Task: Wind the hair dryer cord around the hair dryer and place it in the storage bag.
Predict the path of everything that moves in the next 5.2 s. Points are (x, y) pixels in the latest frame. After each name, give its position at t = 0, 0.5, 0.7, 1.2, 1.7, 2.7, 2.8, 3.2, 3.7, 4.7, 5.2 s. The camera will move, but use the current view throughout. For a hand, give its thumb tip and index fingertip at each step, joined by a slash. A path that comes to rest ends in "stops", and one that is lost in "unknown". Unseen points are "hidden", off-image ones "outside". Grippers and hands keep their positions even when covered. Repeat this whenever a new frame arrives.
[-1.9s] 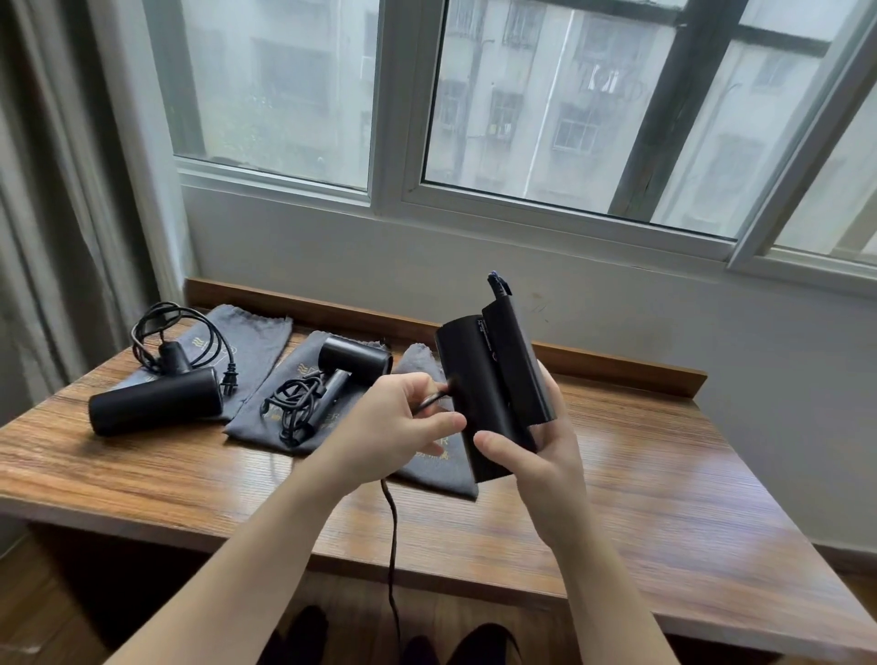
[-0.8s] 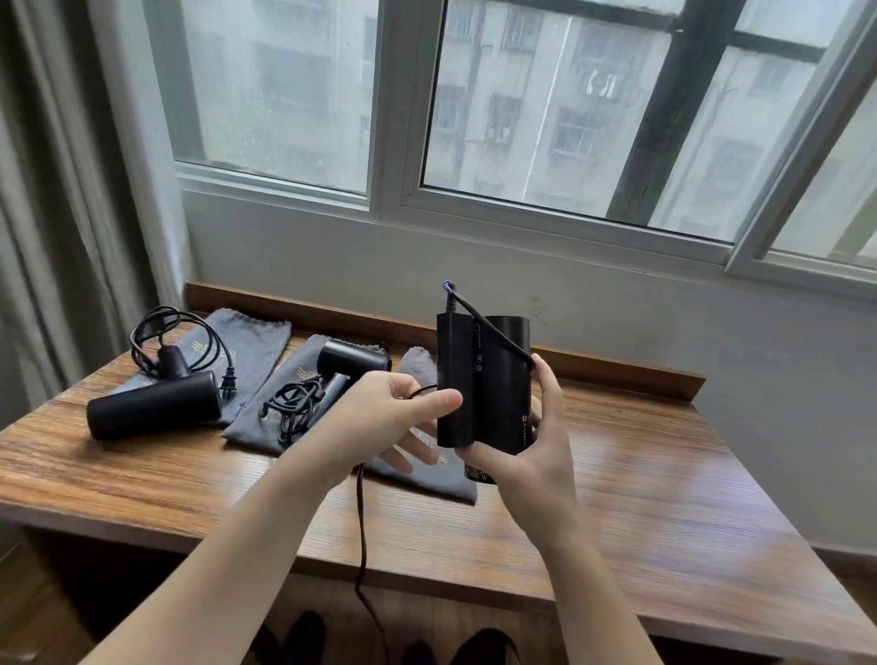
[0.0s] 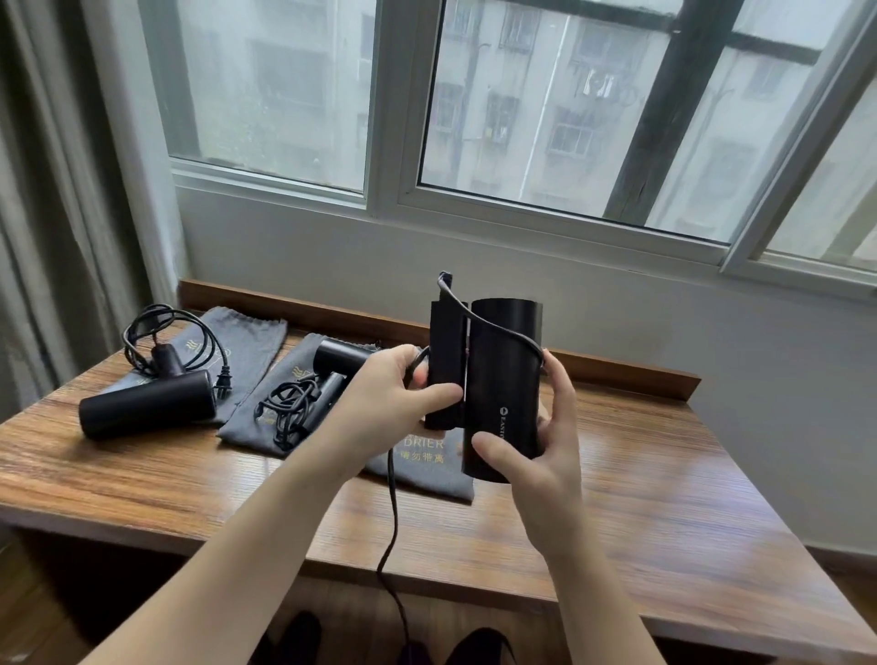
black folding hair dryer with cord: (491, 381) (491, 379) (477, 385) (475, 364) (482, 372) (502, 360) (502, 359) (481, 358) (494, 364) (501, 361) (481, 367)
left hand: (454, 390)/(441, 383) (507, 406)/(471, 394) (502, 404)/(453, 377) (500, 399)/(456, 383) (475, 396)/(459, 378) (479, 383)/(473, 397) (479, 386)/(466, 400) (489, 381)/(459, 384) (485, 365)/(463, 388) (443, 372)/(430, 388) (490, 387)/(450, 359)
right hand: (477, 440)/(531, 350) (458, 434)/(520, 353) (457, 458)/(524, 360) (448, 424)/(510, 343) (475, 416)/(529, 340) (466, 413)/(481, 366) (460, 407)/(502, 350) (447, 424)/(523, 334) (467, 422)/(490, 348) (489, 401)/(540, 327) (447, 416)/(524, 331)

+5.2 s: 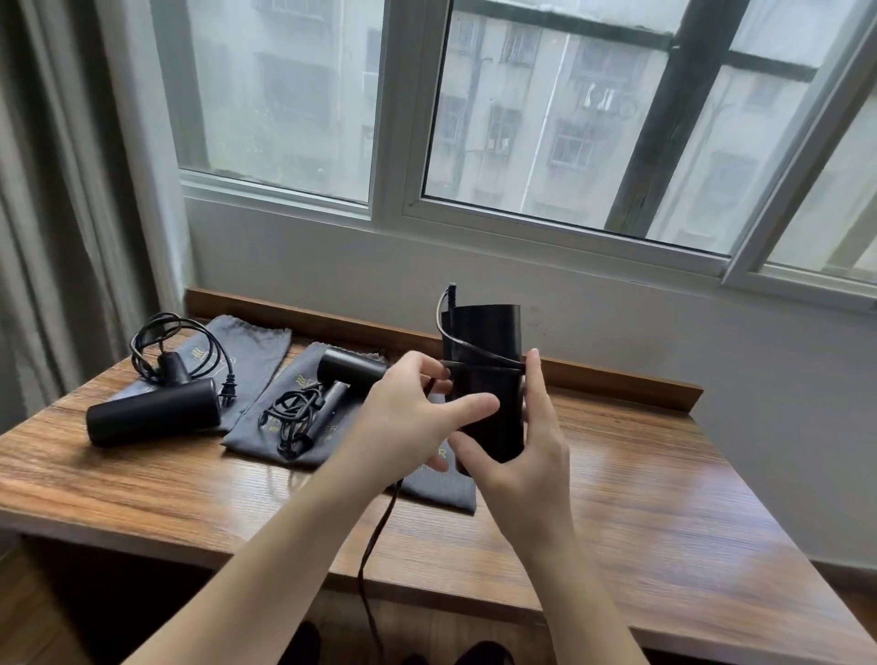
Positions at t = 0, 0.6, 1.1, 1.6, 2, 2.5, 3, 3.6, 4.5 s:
left hand: (494, 398)/(455, 370) (491, 393)/(453, 337) (482, 383)/(453, 341) (483, 400)/(450, 334) (488, 399)/(455, 327) (493, 393)/(461, 350) (478, 383)/(466, 335) (443, 379)/(431, 353) (486, 373)/(444, 328)
right hand: (452, 427)/(527, 343) (446, 429)/(511, 338) (474, 427)/(532, 339) (461, 418)/(537, 344) (465, 431)/(537, 337) (462, 424)/(521, 338) (472, 425)/(537, 332) stops

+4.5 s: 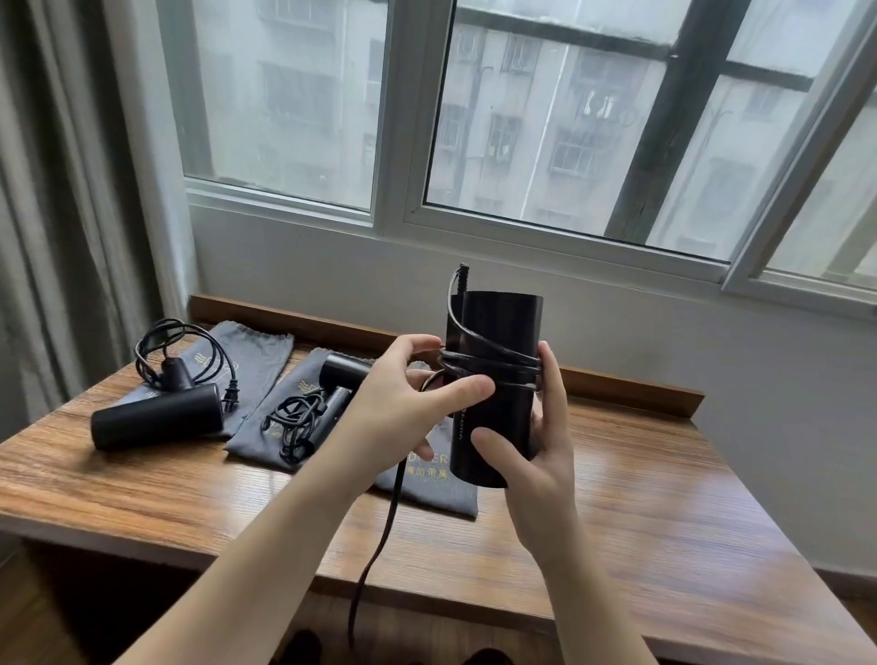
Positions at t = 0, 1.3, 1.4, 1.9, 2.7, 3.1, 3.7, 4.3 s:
black folding hair dryer with cord: (495, 380) (486, 362) (482, 364) (495, 361) (494, 372) (496, 366) (502, 371) (484, 380)
left hand: (488, 378)/(446, 334) (487, 397)/(451, 347) (479, 389)/(449, 343) (470, 386)/(457, 345) (488, 395)/(465, 350) (501, 395)/(473, 353) (469, 389)/(457, 359) (462, 384)/(420, 360)
right hand: (474, 434)/(530, 343) (447, 425)/(533, 341) (470, 423)/(543, 335) (475, 416)/(534, 335) (472, 428)/(523, 341) (467, 412)/(528, 336) (471, 427)/(545, 334) (471, 427)/(535, 337)

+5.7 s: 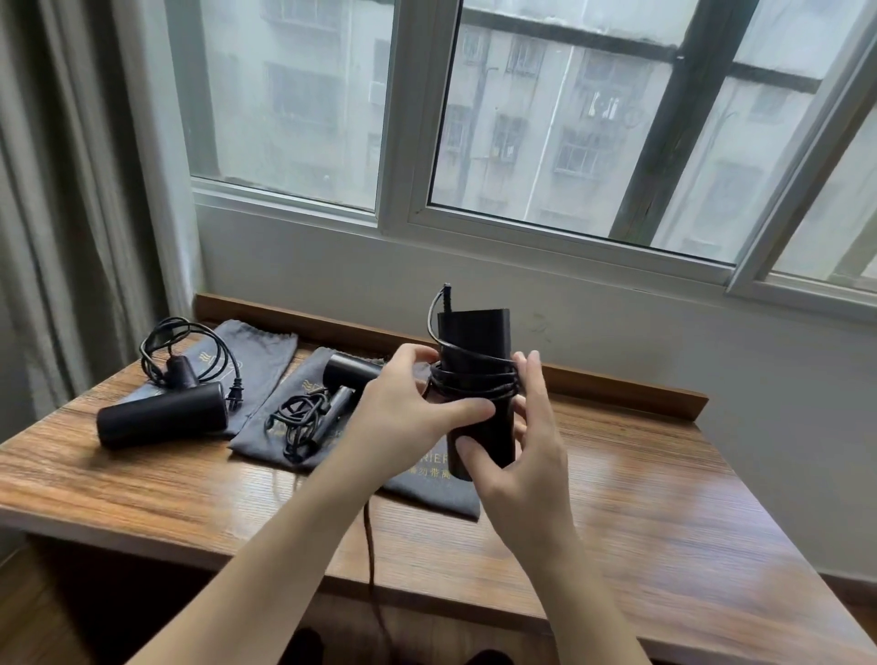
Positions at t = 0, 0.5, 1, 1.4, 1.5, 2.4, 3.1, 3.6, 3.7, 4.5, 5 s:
black folding hair dryer with cord: (477, 384) (496, 364) (488, 367) (496, 360) (482, 362) (514, 365) (496, 369) (481, 365) (496, 375) (488, 395) (481, 410)
left hand: (496, 403)/(450, 356) (492, 396)/(462, 351) (489, 402)/(466, 329) (495, 403)/(462, 345) (490, 397)/(451, 346) (415, 394)/(467, 378) (501, 416)/(477, 327) (460, 396)/(464, 347) (473, 402)/(479, 356) (453, 352)/(458, 352) (469, 353)/(477, 355)
right hand: (463, 438)/(517, 350) (474, 404)/(532, 339) (468, 426)/(527, 336) (445, 419)/(546, 336) (448, 431)/(543, 337) (482, 414)/(563, 343) (467, 429)/(538, 346) (479, 428)/(549, 326) (476, 428)/(544, 320) (457, 427)/(532, 344) (445, 448)/(515, 359)

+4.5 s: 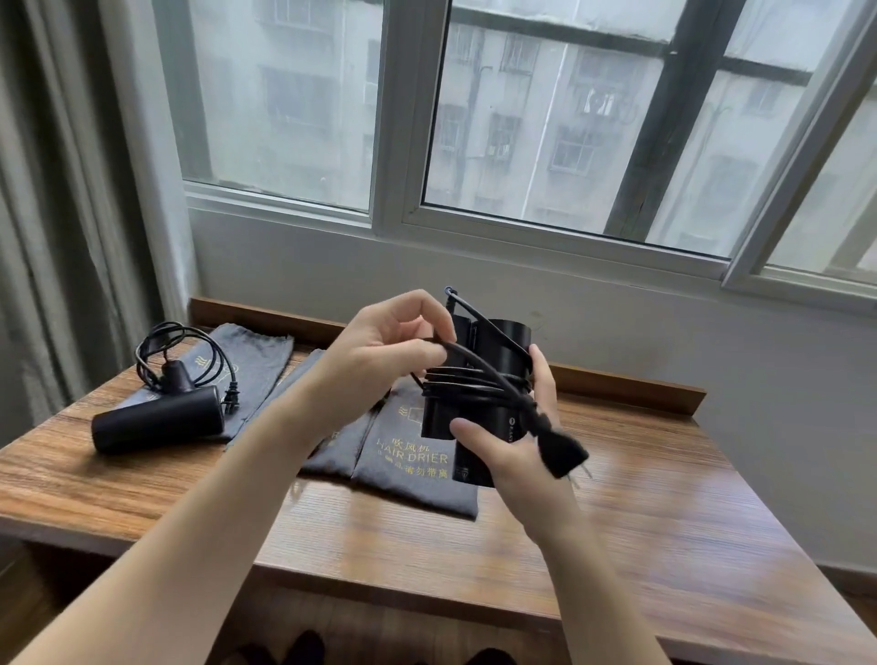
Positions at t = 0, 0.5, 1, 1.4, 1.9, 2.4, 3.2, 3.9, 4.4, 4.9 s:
black folding hair dryer with cord: (480, 394) (474, 408) (463, 406) (455, 411) (453, 438) (466, 477) (487, 500) (489, 509) (487, 504) (489, 499)
left hand: (442, 350)/(447, 351) (460, 351)/(468, 353) (457, 366)/(432, 340) (447, 365)/(439, 346) (436, 384)/(486, 377) (442, 428)/(465, 417) (459, 448)/(474, 440) (449, 497)/(465, 489) (468, 515)/(471, 492) (466, 504)/(477, 478)
right hand: (450, 426)/(524, 342) (438, 447)/(508, 357) (442, 446)/(474, 385) (459, 424)/(470, 396) (464, 433)/(471, 396) (476, 475)/(474, 444) (501, 505)/(498, 465) (499, 501)/(497, 468) (495, 506)/(498, 473) (498, 500)/(508, 476)

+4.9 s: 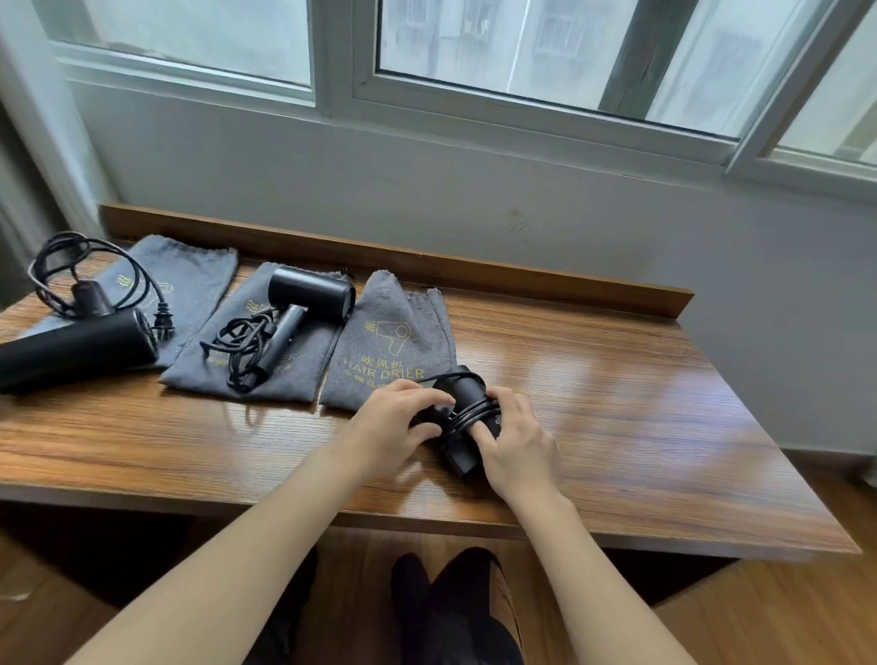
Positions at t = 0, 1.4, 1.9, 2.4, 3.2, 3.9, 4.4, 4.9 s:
left hand: (439, 424)/(450, 396) (442, 428)/(439, 408) (445, 429)/(438, 407) (442, 409)/(437, 420) (442, 429)/(436, 407) (419, 427)/(425, 432) (440, 411)/(437, 412) (442, 416)/(437, 417)

